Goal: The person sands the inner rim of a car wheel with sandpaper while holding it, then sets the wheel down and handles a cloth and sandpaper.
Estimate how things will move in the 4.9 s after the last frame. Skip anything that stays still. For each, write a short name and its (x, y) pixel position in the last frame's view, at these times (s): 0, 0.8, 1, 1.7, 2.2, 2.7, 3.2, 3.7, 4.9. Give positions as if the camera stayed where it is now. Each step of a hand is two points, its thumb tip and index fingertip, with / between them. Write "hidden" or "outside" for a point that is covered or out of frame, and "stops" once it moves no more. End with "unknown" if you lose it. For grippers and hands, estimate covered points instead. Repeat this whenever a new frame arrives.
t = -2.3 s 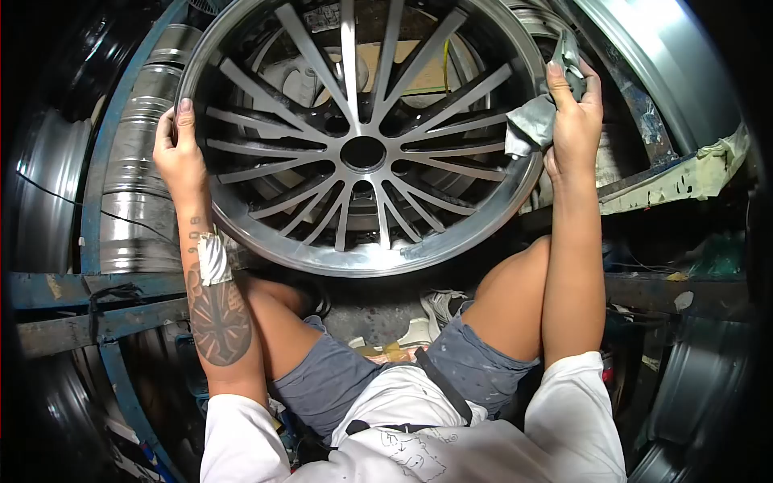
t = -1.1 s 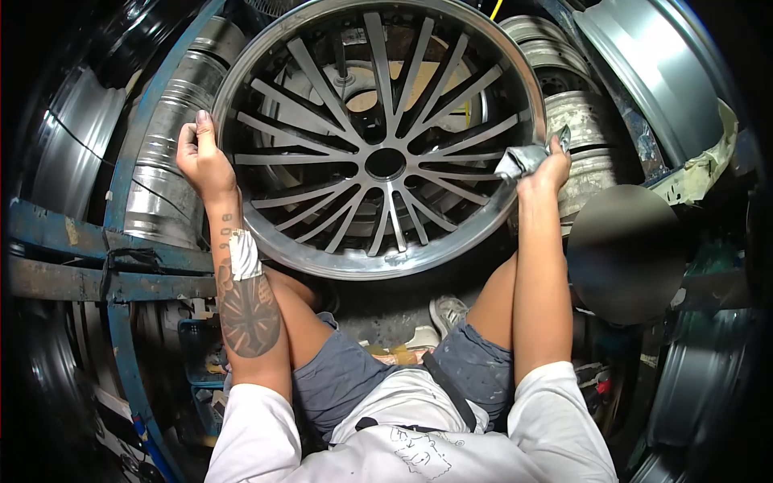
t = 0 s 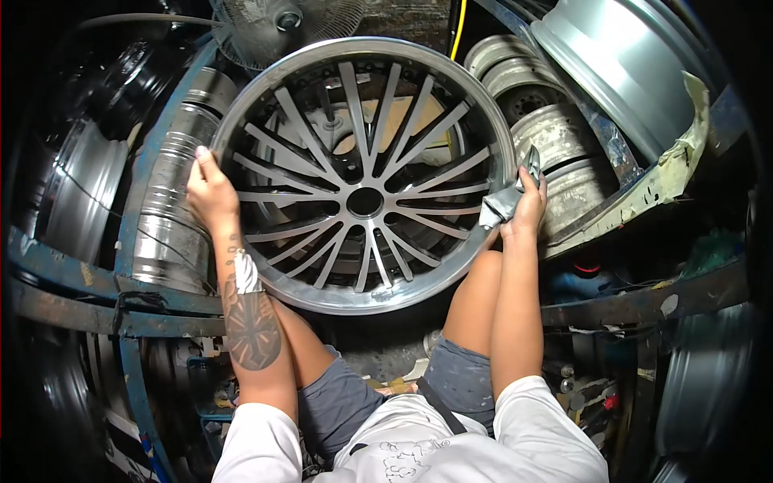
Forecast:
crumpled gray-green sandpaper: (507, 196) hidden hidden hidden hidden hidden hidden (536, 229) (542, 239)
left hand: (201, 147)/(211, 154) (198, 178)/(207, 172) (197, 181)/(208, 178) (199, 170)/(206, 167) (205, 171)/(208, 166) (201, 181)/(207, 173) (202, 179)/(207, 171) (203, 176)/(210, 166) (548, 377)/(564, 357)
right hand: (524, 167)/(527, 160) (485, 190)/(483, 183) (486, 193)/(485, 185) (489, 193)/(488, 184) (490, 206)/(489, 193) (490, 211)/(489, 197) (497, 221)/(493, 207) (508, 235)/(508, 228) (513, 243)/(520, 238)

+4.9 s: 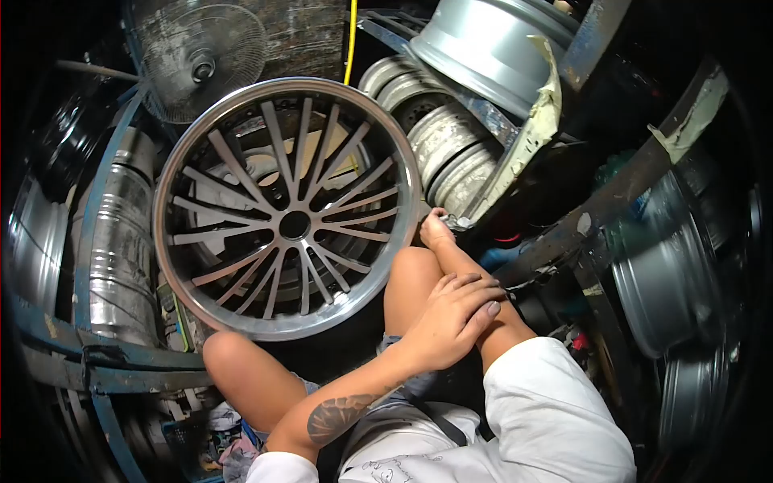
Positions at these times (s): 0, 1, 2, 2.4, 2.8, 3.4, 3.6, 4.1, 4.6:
left hand: (490, 307)/(500, 290) (443, 301)/(456, 294) (568, 444)/(575, 404) (528, 457)/(561, 440) (508, 428)/(525, 413) (507, 385)/(510, 371) (526, 446)/(539, 440) (543, 409)/(563, 408) (578, 392)/(577, 378)

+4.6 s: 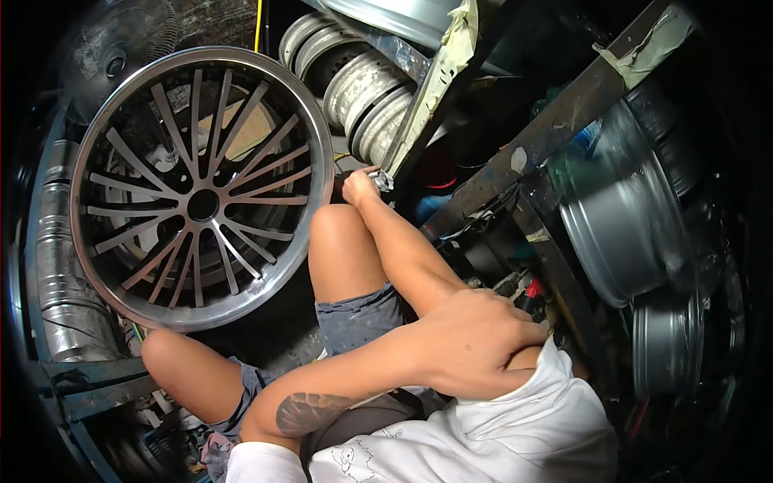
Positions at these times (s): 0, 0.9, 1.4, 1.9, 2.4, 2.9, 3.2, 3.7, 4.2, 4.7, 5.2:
crumpled gray-green sandpaper: (380, 181) (388, 195) (392, 204) (393, 206) (392, 199) (395, 192) (401, 198) (403, 204) (401, 190) (406, 200) (404, 204)
left hand: (523, 365)/(521, 345) (531, 350)/(524, 344) (526, 356)/(510, 354) (530, 347)/(518, 341) (533, 335)/(505, 320) (516, 334)/(509, 324) (506, 342)/(499, 338) (506, 337)/(495, 338) (510, 325)/(499, 324) (516, 340)/(497, 337) (514, 333)/(501, 332)
right hand: (350, 193)/(357, 192) (355, 197)/(360, 196) (358, 194)/(362, 200) (359, 197)/(365, 202) (356, 207)/(363, 205) (360, 208)/(365, 203) (363, 199)/(370, 195) (358, 199)/(366, 199) (371, 203)/(376, 194) (366, 200)/(372, 193) (362, 204)/(369, 197)

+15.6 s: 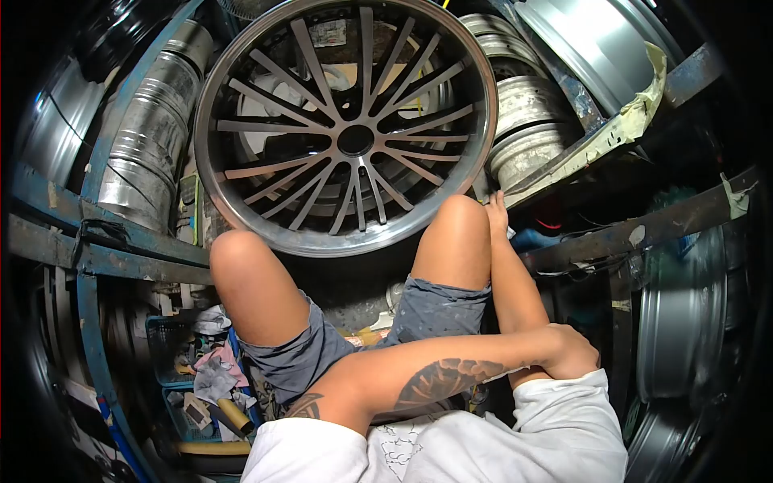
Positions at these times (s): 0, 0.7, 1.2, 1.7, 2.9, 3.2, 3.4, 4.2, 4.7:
crumpled gray-green sandpaper: (511, 232) (511, 228) (512, 233) (514, 229) (503, 223) (524, 257) (488, 256) (383, 294) (366, 280)
left hand: (587, 382)/(570, 377) (584, 394)/(577, 382) (579, 394)/(574, 377) (592, 388)/(585, 375) (484, 270)/(508, 247) (358, 256)/(372, 244) (321, 234)/(362, 217) (374, 282)/(373, 268) (356, 266)/(356, 253)
right hand: (479, 211)/(485, 211) (481, 218)/(486, 205) (479, 215)/(488, 213) (480, 219)/(484, 204) (495, 227)/(498, 211) (517, 262)/(533, 246) (471, 264)/(491, 235) (386, 274)/(380, 278) (372, 274)/(360, 262)

